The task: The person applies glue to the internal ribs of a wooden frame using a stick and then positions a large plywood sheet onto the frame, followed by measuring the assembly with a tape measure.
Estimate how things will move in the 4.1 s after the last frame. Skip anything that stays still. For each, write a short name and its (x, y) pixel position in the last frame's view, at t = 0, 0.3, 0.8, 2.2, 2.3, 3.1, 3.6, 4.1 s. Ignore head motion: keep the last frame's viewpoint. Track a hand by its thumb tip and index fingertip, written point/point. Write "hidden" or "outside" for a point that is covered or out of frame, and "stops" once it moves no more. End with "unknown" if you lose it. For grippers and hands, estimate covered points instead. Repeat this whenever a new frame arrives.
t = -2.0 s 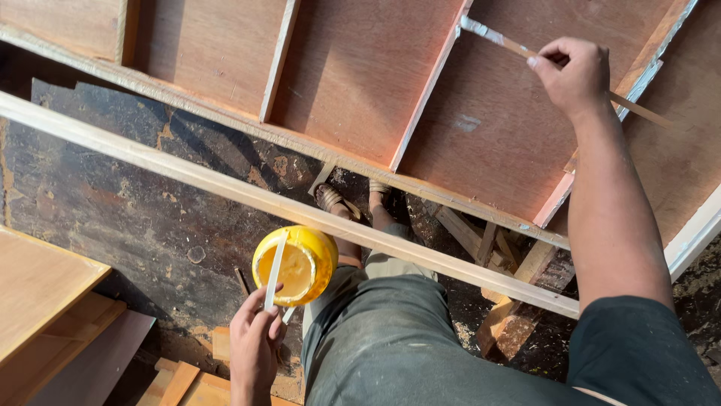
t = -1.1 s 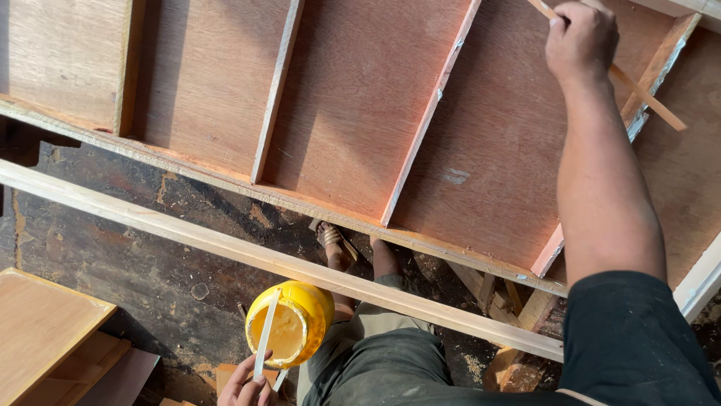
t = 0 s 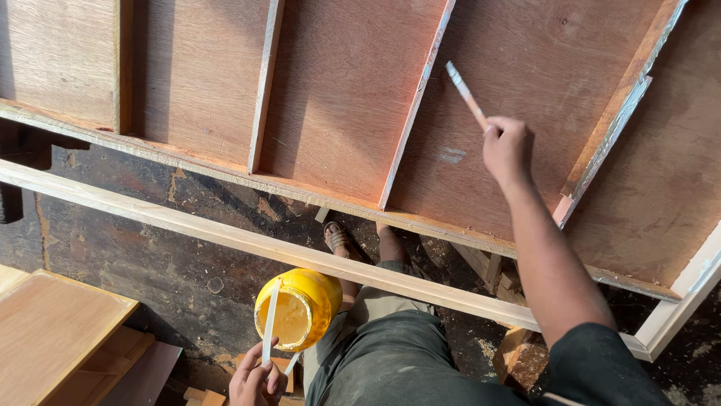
yellow glue jar with white handle: (297, 309) (298, 308) (293, 309) (187, 309) (164, 306) outside outside (34, 238)
wooden glue stick: (501, 147) (433, 176) (493, 148) (321, 192) (323, 189) (307, 187) (76, 240) (128, 192)
left hand: (267, 362)/(276, 340) (266, 358)/(274, 338) (257, 365)/(267, 343) (198, 343)/(203, 322) (184, 341)/(189, 320) outside outside/(11, 274) (4, 272)/(24, 260)
right hand: (494, 122)/(490, 118) (430, 150)/(425, 144) (465, 137)/(459, 135) (301, 186)/(298, 181) (303, 173)/(301, 171) (282, 169)/(277, 168) (30, 279)/(32, 267) (105, 215)/(114, 210)

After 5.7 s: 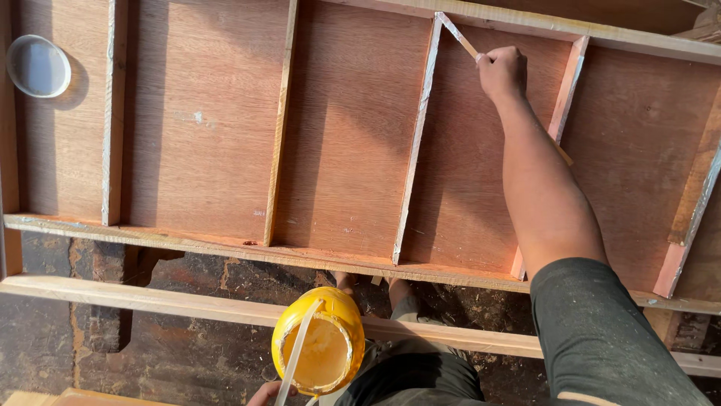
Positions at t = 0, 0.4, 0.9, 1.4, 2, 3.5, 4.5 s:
yellow glue jar with white handle: (319, 341) (322, 337) (321, 358) (315, 379) outside (308, 387) (312, 381)
wooden glue stick: (505, 88) (485, 225) (475, 257) (461, 194) (394, 305) (341, 330) (339, 335)
left hand: (291, 395)/(292, 382) (300, 401)/(304, 390) outside/(317, 400) outside outside outside outside
right hand: (480, 57)/(481, 68) (456, 198)/(458, 209) (445, 236)/(448, 245) (444, 175)/(453, 191) (371, 300)/(369, 305) (310, 329)/(319, 330) (310, 337)/(318, 334)

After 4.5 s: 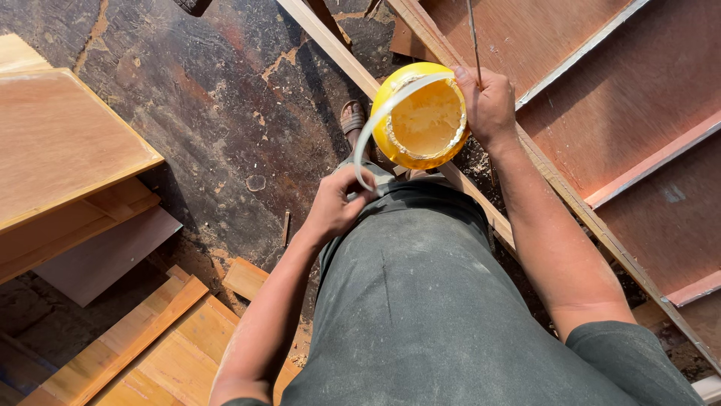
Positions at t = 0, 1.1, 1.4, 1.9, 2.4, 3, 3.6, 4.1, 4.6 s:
yellow glue jar with white handle: (420, 116) (421, 116) (418, 116) (413, 121) (399, 111) outside outside outside outside
wooden glue stick: (480, 90) (480, 93) (476, 94) (474, 107) (480, 114) (497, 95) outside outside outside
left hand: (372, 192)/(372, 185) (388, 163)/(385, 157) (384, 159)/(379, 154) (374, 135)/(370, 123) (406, 100)/(403, 108) outside outside outside outside
right hand: (460, 66)/(451, 83) (460, 69)/(451, 76) (458, 70)/(449, 78) (461, 82)/(450, 85) (455, 96)/(455, 87) (454, 75)/(450, 61) outside outside outside

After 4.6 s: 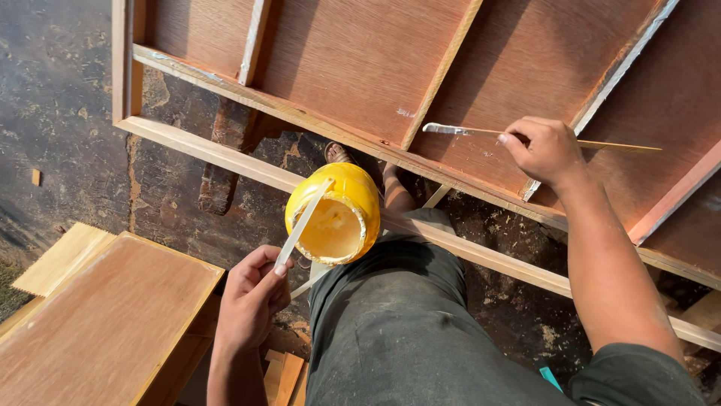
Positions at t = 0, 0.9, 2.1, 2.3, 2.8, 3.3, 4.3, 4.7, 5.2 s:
yellow glue jar with white handle: (333, 213) (337, 210) (335, 212) (333, 215) (334, 213) (325, 219) (204, 240) (186, 239) (183, 242)
wooden glue stick: (542, 139) hidden (564, 61) (579, 43) outside (488, 163) (374, 167) (411, 196) (415, 191)
left hand: (284, 265)/(290, 266) (282, 270)/(286, 273) (283, 280)/(286, 282) (283, 281)/(287, 282) (282, 282)/(286, 285) (285, 274)/(291, 278) (223, 263)/(229, 265) (185, 253)/(192, 258) (175, 255)/(182, 261)

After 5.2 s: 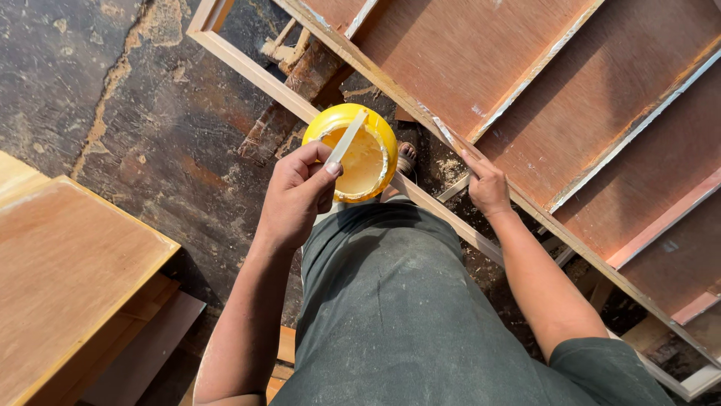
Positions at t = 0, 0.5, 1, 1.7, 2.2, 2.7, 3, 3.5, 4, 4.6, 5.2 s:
yellow glue jar with white handle: (350, 152) (345, 156) (339, 159) (341, 153) (342, 146) (343, 141) (348, 145) (362, 144) (372, 151) (465, 188) (556, 222)
wooden glue stick: (484, 182) (440, 132) (520, 164) (491, 155) (451, 113) (466, 118) (463, 122) (522, 200) (553, 237) (537, 254) (518, 272)
left hand: (338, 164)/(336, 174) (326, 160)/(330, 169) (309, 162)/(315, 167) (309, 160)/(314, 167) (304, 162)/(313, 171) (305, 163)/(312, 171) (306, 165)/(312, 173) (312, 168)/(317, 171) (338, 185)/(341, 191) (443, 199)/(443, 203) (540, 219)/(538, 223)
right hand: (473, 169)/(458, 150) (430, 121)/(414, 104) (424, 174)/(420, 162) (470, 158)/(458, 147) (422, 95)/(420, 95) (434, 99)/(431, 94) (436, 105)/(434, 103) (501, 177)/(497, 169) (528, 208)/(524, 197) (530, 231)/(527, 225) (523, 257)/(532, 249)

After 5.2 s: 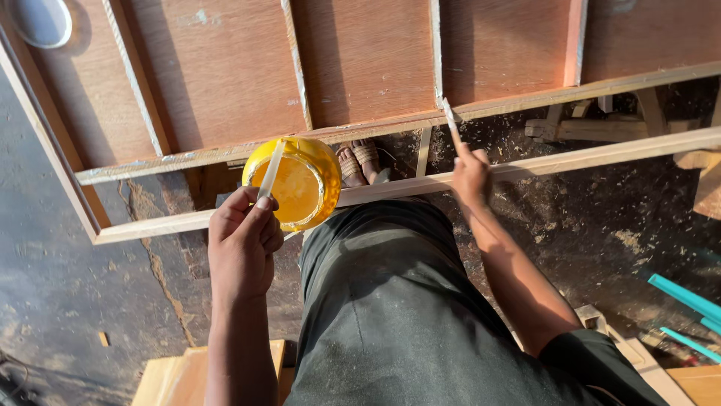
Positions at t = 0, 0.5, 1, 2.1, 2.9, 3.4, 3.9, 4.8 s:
yellow glue jar with white handle: (292, 183) (332, 186) (397, 187) (498, 163) (495, 155) (580, 128) outside outside
wooden glue stick: (470, 175) (532, 209) (584, 197) (570, 154) (636, 162) (695, 134) outside outside
left hand: (264, 199)/(268, 202) (339, 187)/(342, 198) (420, 185)/(421, 196) (477, 173)/(481, 176) (488, 157)/(493, 167) (564, 144)/(568, 146) (719, 96)/outside outside
right hand: (462, 158)/(463, 145) (480, 191)/(477, 191) (492, 194)/(492, 201) (537, 129)/(534, 140) (607, 134)/(599, 138) (670, 115)/(662, 120) (707, 118)/(701, 127) outside

